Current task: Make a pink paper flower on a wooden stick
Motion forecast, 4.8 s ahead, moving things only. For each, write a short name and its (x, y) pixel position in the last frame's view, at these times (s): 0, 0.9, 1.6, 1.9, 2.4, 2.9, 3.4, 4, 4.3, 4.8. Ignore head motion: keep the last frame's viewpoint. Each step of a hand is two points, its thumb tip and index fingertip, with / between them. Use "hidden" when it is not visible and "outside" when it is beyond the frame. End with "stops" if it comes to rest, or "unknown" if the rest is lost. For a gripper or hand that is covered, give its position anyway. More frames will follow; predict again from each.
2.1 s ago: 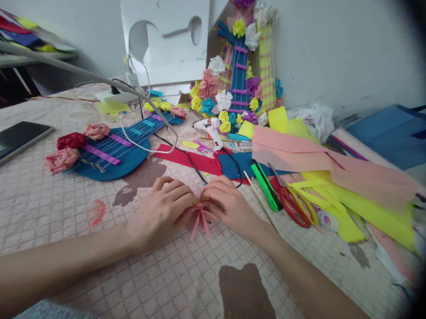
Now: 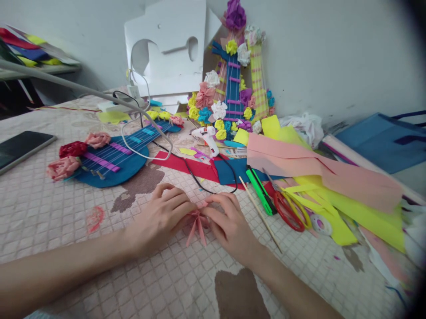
left hand: (193, 214)/(196, 214) (188, 209)/(188, 213) (191, 215)/(187, 218) (192, 215)/(186, 218) (193, 215)/(192, 217) (191, 214)/(194, 218) (193, 212)/(196, 213) (191, 211)/(194, 211) (191, 217)/(192, 214) (189, 215)/(196, 207)

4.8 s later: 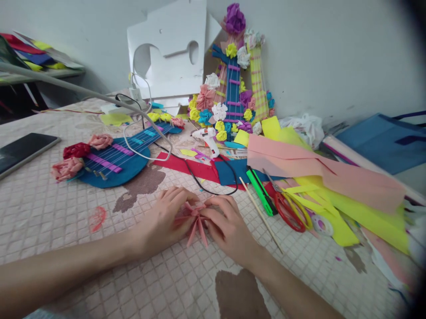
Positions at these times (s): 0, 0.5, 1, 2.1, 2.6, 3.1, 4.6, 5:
left hand: (190, 215)/(197, 207) (193, 216)/(196, 213) stops
right hand: (209, 221)/(198, 215) (209, 221)/(197, 215) (209, 221)/(198, 215) (222, 207)/(221, 196) (215, 222)/(212, 202) (212, 225)/(209, 196) (230, 205)/(225, 196) (217, 219)/(207, 213)

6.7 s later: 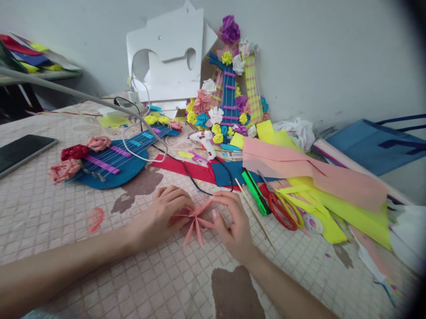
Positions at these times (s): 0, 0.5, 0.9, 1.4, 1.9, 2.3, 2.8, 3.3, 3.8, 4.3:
thin wooden stick: (256, 214) (256, 214) (256, 214) (256, 214) (256, 214) (249, 202) (243, 204) (217, 225) (216, 221) (212, 237)
left hand: (189, 214)/(193, 213) (189, 216)/(192, 211) (181, 214)/(180, 210) (185, 214)/(182, 212) (183, 217)/(178, 222) (184, 216)/(186, 218) (182, 200)/(184, 203) (180, 202)/(182, 202) (179, 220)/(186, 216) (182, 229)/(195, 226)
right hand: (218, 212)/(211, 202) (216, 215)/(206, 207) (214, 231)/(211, 226) (210, 227)/(210, 230) (210, 225)/(210, 232) (249, 202)/(246, 198) (246, 207)/(238, 202) (210, 228)/(205, 223) (212, 225)/(209, 220) (209, 239)/(198, 233)

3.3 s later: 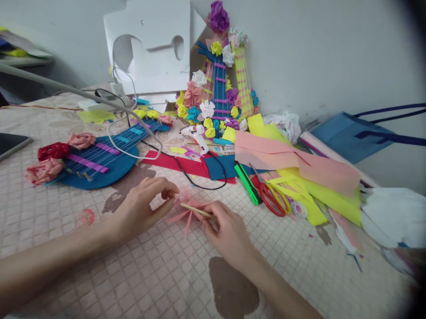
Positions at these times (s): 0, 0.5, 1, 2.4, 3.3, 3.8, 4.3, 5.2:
thin wooden stick: (213, 217) (212, 213) (209, 229) (217, 228) stops
left hand: (176, 198)/(177, 197) (175, 215)/(183, 211) (179, 224)/(192, 219) (185, 224)/(188, 229) (185, 223)/(186, 229) (186, 226)/(190, 229) (188, 227)/(191, 228) (183, 222)/(191, 225)
right hand: (206, 221)/(201, 217) (208, 217)/(205, 213) (206, 231)/(194, 226) (205, 230)/(194, 227) (202, 232)/(193, 226) (202, 231)/(194, 227) (198, 230)/(193, 227) (198, 229)/(193, 226)

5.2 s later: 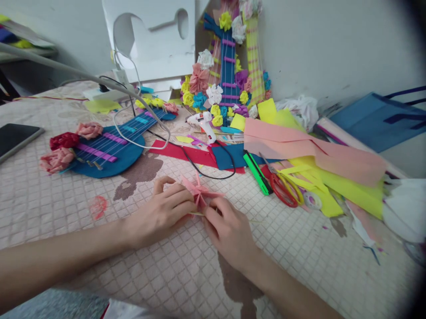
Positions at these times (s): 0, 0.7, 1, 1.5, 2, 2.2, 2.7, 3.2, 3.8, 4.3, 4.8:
left hand: (192, 210)/(199, 213) (189, 208)/(200, 211) (192, 207)/(201, 209) (191, 205)/(197, 206) (193, 208)/(195, 212) (193, 209)/(193, 211) (193, 207)/(191, 213) (193, 208)/(199, 208) (194, 207)/(193, 211) (194, 209)/(200, 211) (195, 209)/(200, 210)

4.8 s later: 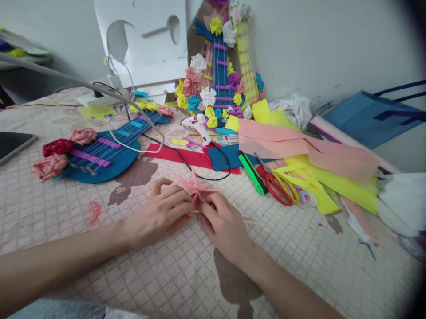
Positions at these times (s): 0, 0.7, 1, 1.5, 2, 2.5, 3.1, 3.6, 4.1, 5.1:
thin wooden stick: (221, 217) (219, 215) (220, 214) (221, 214) (219, 217) (216, 216) (216, 214) (214, 210) (214, 206) (218, 210)
left hand: (190, 210)/(195, 211) (184, 209)/(192, 209) (186, 209)/(190, 212) (186, 209)/(190, 212) (185, 209)/(178, 216) (185, 206)/(177, 216) (184, 207)/(182, 213) (184, 205)/(183, 211) (187, 206)/(184, 211) (190, 207)/(190, 208)
right hand: (202, 213)/(198, 213) (203, 212)/(199, 214) (203, 212)/(198, 212) (203, 211)/(198, 212) (196, 214)/(192, 217) (190, 211)/(187, 212) (192, 209)/(186, 211) (197, 207)/(190, 207) (193, 206)/(189, 207) (197, 206)/(192, 205)

